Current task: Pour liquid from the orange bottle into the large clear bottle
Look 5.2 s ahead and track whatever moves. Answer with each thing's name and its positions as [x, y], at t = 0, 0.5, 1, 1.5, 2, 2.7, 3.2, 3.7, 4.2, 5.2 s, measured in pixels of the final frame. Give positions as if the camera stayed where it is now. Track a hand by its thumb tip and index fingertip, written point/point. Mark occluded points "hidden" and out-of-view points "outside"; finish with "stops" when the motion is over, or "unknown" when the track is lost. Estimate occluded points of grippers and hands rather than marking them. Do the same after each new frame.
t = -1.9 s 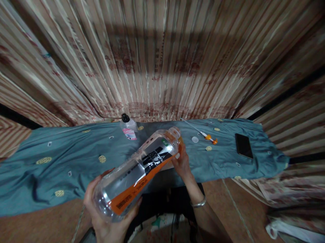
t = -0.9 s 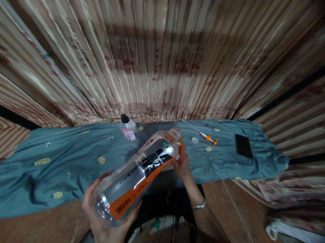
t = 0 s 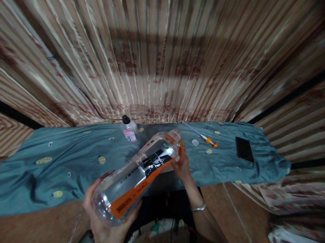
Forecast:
left hand: [137, 195]/[97, 177] [135, 194]/[98, 179] [139, 195]/[100, 179] [137, 194]/[99, 182] [138, 197]/[96, 184] [136, 198]/[98, 185] [137, 197]/[98, 185] [134, 195]/[96, 182] [137, 196]/[99, 181] [131, 197]/[91, 181]

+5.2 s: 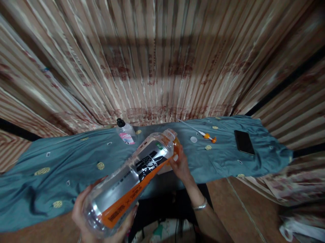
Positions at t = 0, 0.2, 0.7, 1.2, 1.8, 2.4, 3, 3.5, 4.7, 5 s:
left hand: [130, 200]/[85, 187] [129, 200]/[88, 186] [130, 203]/[87, 190] [134, 200]/[89, 184] [125, 198]/[88, 185] [128, 199]/[92, 185] [128, 200]/[88, 187] [127, 201]/[88, 187] [133, 196]/[97, 183] [128, 198]/[93, 183]

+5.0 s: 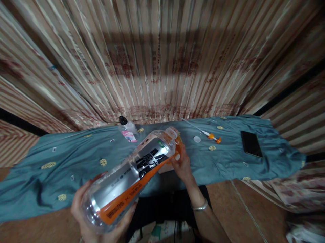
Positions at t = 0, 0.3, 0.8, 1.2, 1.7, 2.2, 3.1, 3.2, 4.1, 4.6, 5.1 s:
left hand: [129, 196]/[94, 179] [133, 197]/[89, 182] [138, 190]/[95, 178] [144, 189]/[95, 173] [134, 196]/[91, 179] [131, 195]/[93, 181] [135, 196]/[88, 180] [134, 197]/[88, 181] [133, 198]/[87, 182] [133, 199]/[92, 183] [128, 197]/[95, 181]

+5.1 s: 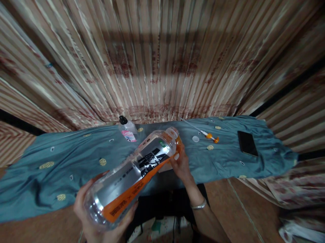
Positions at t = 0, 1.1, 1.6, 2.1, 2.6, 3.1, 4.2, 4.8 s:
left hand: [129, 195]/[97, 180] [131, 199]/[90, 184] [128, 197]/[91, 181] [127, 198]/[90, 181] [133, 194]/[85, 178] [132, 194]/[87, 177] [134, 193]/[88, 175] [151, 181]/[106, 160]

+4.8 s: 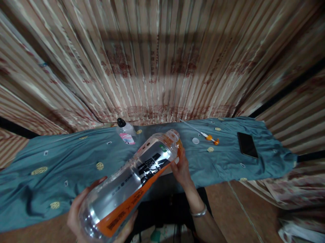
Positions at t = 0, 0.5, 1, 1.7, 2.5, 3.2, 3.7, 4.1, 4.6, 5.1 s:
left hand: [151, 187]/[102, 168] [132, 205]/[84, 189] unknown

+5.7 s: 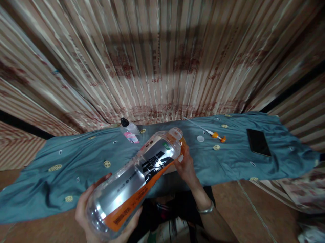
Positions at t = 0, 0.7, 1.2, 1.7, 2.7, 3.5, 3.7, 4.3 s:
left hand: [137, 199]/[90, 184] [136, 197]/[91, 183] [133, 194]/[92, 181] [141, 194]/[96, 177] [133, 194]/[95, 178] [137, 196]/[91, 181] [136, 197]/[89, 182] [133, 197]/[87, 184]

